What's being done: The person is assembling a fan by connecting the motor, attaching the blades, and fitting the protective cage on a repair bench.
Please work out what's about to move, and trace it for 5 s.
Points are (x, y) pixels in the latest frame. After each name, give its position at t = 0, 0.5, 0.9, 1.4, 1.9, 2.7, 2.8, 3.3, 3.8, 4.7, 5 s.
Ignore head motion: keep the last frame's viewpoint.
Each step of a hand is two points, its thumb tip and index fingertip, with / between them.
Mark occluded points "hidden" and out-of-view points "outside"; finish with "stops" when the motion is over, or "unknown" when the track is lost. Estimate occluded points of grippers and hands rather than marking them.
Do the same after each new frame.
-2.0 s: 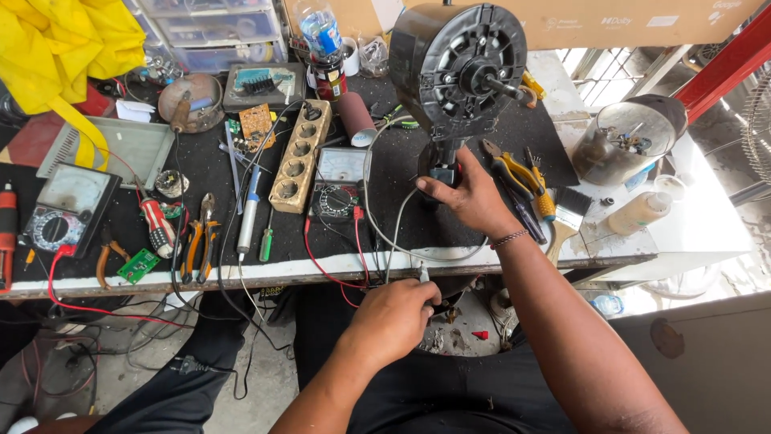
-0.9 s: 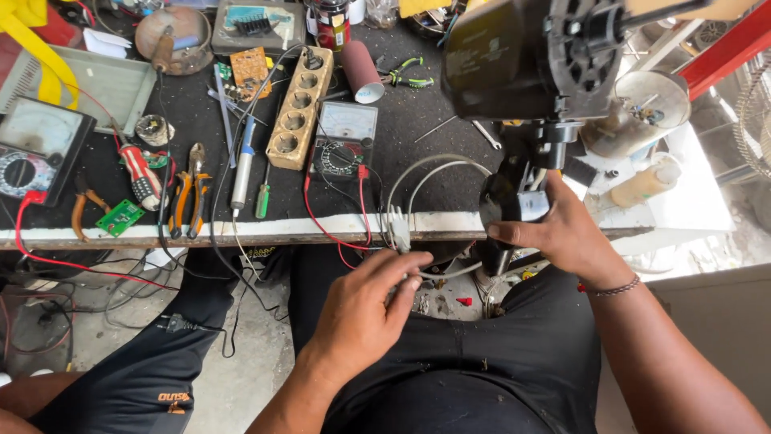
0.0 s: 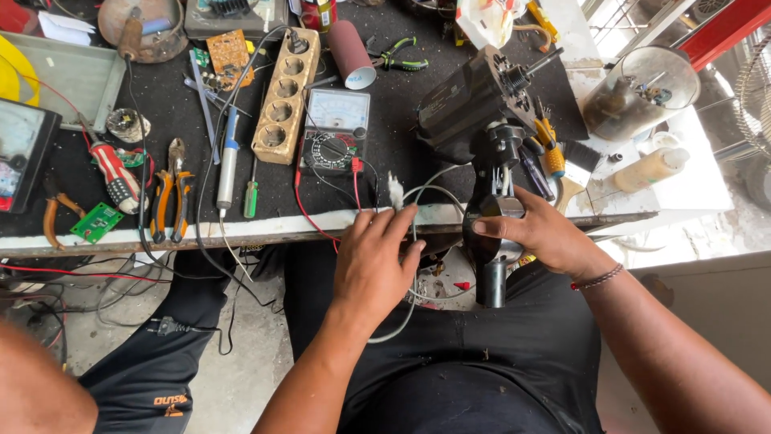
black fan motor with neck: (484, 142) (468, 137) (466, 135) (464, 131) (463, 131) (464, 128) (465, 127) (460, 132) (458, 128) (456, 138) (444, 142)
grey power cord with plug: (407, 217) (430, 264) (439, 320) (437, 346) (433, 330) (439, 337) (440, 336) (453, 326) stops
left hand: (420, 245)/(415, 206) (420, 227)/(429, 203) (434, 276)/(445, 248) (434, 298)/(451, 282) (428, 296)/(442, 277) (437, 412)/(431, 414) unknown
right hand: (472, 232)/(486, 198) (459, 237)/(478, 204) (464, 228)/(479, 203) (464, 221)/(481, 196) (460, 217)/(479, 197) (465, 217)/(489, 202) (464, 217)/(487, 199) (460, 218)/(486, 201) (455, 224)/(490, 210) (437, 248)/(472, 201) (507, 251)/(499, 234)

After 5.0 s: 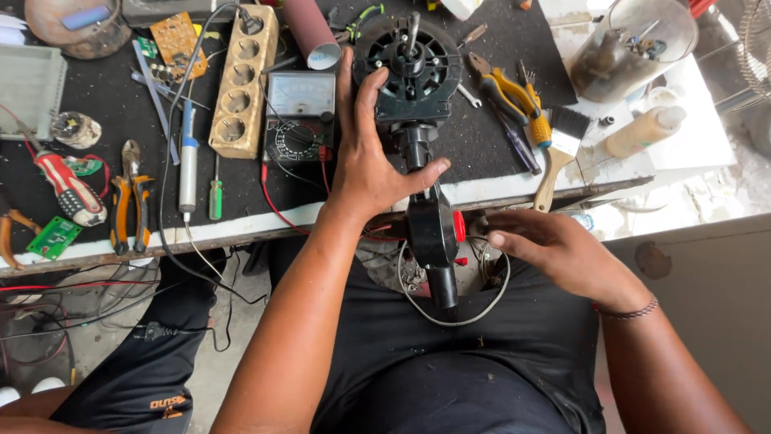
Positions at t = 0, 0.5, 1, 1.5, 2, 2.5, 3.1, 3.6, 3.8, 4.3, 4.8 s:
black fan motor with neck: (412, 127) (417, 120) (420, 121) (415, 122) (413, 124) (418, 120) (414, 122) (419, 110) (417, 108) (421, 105) (422, 125)
wooden-handled paintbrush: (559, 149) (559, 149) (577, 144) (591, 120) (534, 89) (519, 88) stops
left hand: (449, 158)/(387, 73) (447, 159)/(392, 75) (448, 160)/(391, 77) (444, 163)/(385, 78) (443, 162)/(386, 78) (443, 162)/(386, 78) (437, 166)/(383, 82) (438, 153)/(389, 69) (438, 150)/(387, 64) (446, 154)/(393, 55) (444, 148)/(397, 55)
right hand: (490, 240)/(484, 220) (505, 252)/(498, 245) (559, 210)/(536, 214) (569, 209)/(548, 208) (556, 153)/(551, 194) (488, 203)/(485, 203) (472, 208)/(469, 209) (473, 222)/(470, 223) (467, 209)/(464, 210) (482, 212)/(479, 213) (532, 244)/(530, 253)

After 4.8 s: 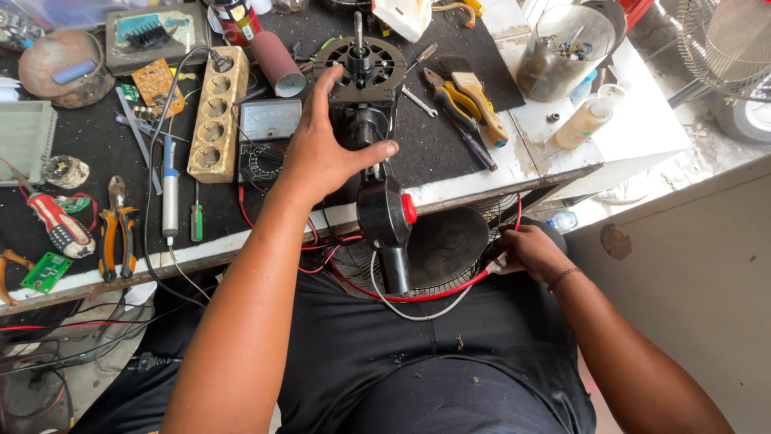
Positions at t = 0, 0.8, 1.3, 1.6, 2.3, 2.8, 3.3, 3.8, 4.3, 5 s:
grey power cord with plug: (416, 317) (416, 317) (416, 317) (416, 317) (416, 317) (416, 317) (416, 317) (346, 274) (343, 256) (350, 247)
red-rimmed wire fan guard: (428, 235) (451, 247) (459, 258) (458, 259) (460, 257) (461, 257) (463, 256) (464, 257) (469, 264) (489, 290)
left hand: (390, 145)/(338, 67) (398, 132)/(323, 51) (412, 159)/(348, 65) (415, 176)/(376, 92) (425, 192)/(394, 122) (413, 190)/(385, 127) (384, 317)/(351, 316) (342, 291)/(341, 280) (337, 278)/(337, 267) (340, 267)/(340, 258)
right hand: (502, 234)/(500, 243) (549, 289)/(540, 297) (559, 313)/(547, 302) (560, 316)/(552, 310) (560, 314)/(550, 301) (559, 312)/(549, 299) (555, 314)/(546, 306) (554, 316)/(547, 310) (562, 320)/(556, 309) (604, 353)/(588, 343)

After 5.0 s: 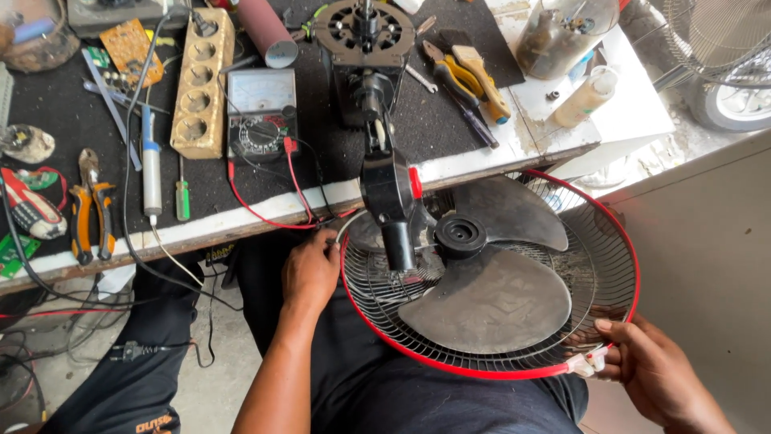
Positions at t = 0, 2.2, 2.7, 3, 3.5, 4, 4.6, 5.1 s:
grey power cord with plug: (345, 227) (351, 260) stops
red-rimmed wire fan guard: (488, 268) hidden (751, 415) outside (596, 27) outside outside outside
grey three-blade fan propeller: (463, 244) (463, 244) (463, 244) (463, 244) (463, 244) (463, 244) outside outside
left hand: (336, 246)/(336, 237) outside/(411, 432) outside/(422, 423) outside/(368, 158) (425, 196)/(329, 62) (389, 166)/(263, 36) (340, 122)/(212, 13) (294, 60)/outside

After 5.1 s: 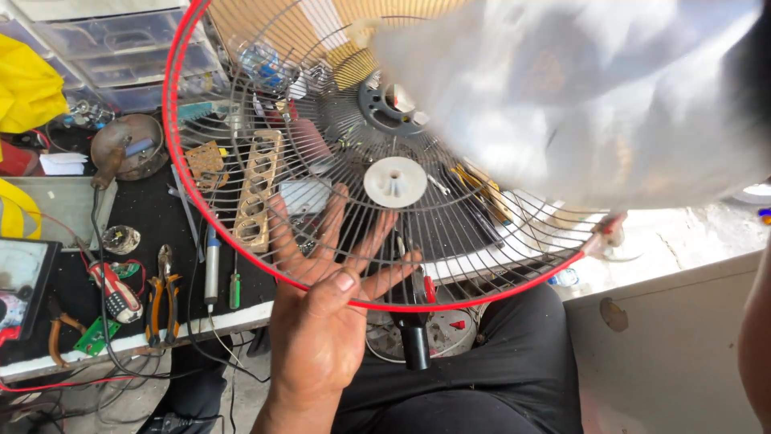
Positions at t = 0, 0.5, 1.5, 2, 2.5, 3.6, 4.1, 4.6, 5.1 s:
red-rimmed wire fan guard: (404, 121) (294, 120) hidden hidden hidden (499, 169) (489, 164) (475, 150) (393, 131)
grey three-blade fan propeller: (546, 85) (647, 55) (504, 128) (510, 144) (514, 150) stops
white round blade cap: (395, 182) (395, 182) (395, 182) (395, 182) (395, 182) (507, 54) hidden hidden hidden
cream plastic lock nut: (365, 34) (365, 34) (365, 34) (365, 34) (365, 34) (365, 34) (446, 40) (504, 44) hidden
left hand: (351, 279)/(277, 193) (263, 308)/(190, 231) unknown

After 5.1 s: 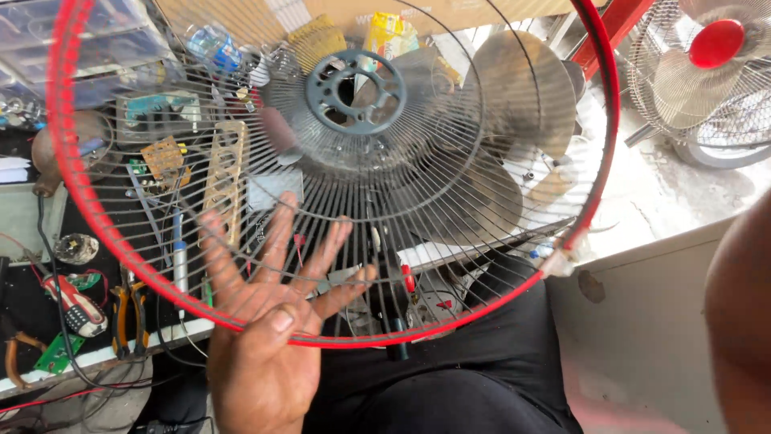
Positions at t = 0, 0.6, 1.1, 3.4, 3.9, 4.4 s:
red-rimmed wire fan guard: (340, 121) (219, 112) (249, 108) hidden (191, 88) hidden
grey three-blade fan propeller: (470, 130) (470, 130) (470, 130) (480, 96) (436, 50) (408, 56)
left hand: (296, 316)/(212, 216) (170, 339)/(83, 255) (200, 323)/(117, 231) unknown
right hand: (682, 54)/(665, 38) (410, 233)/(407, 199) (446, 195)/(440, 188) (501, 168)/(499, 166) (453, 106)/(455, 102) (426, 121)/(436, 116)

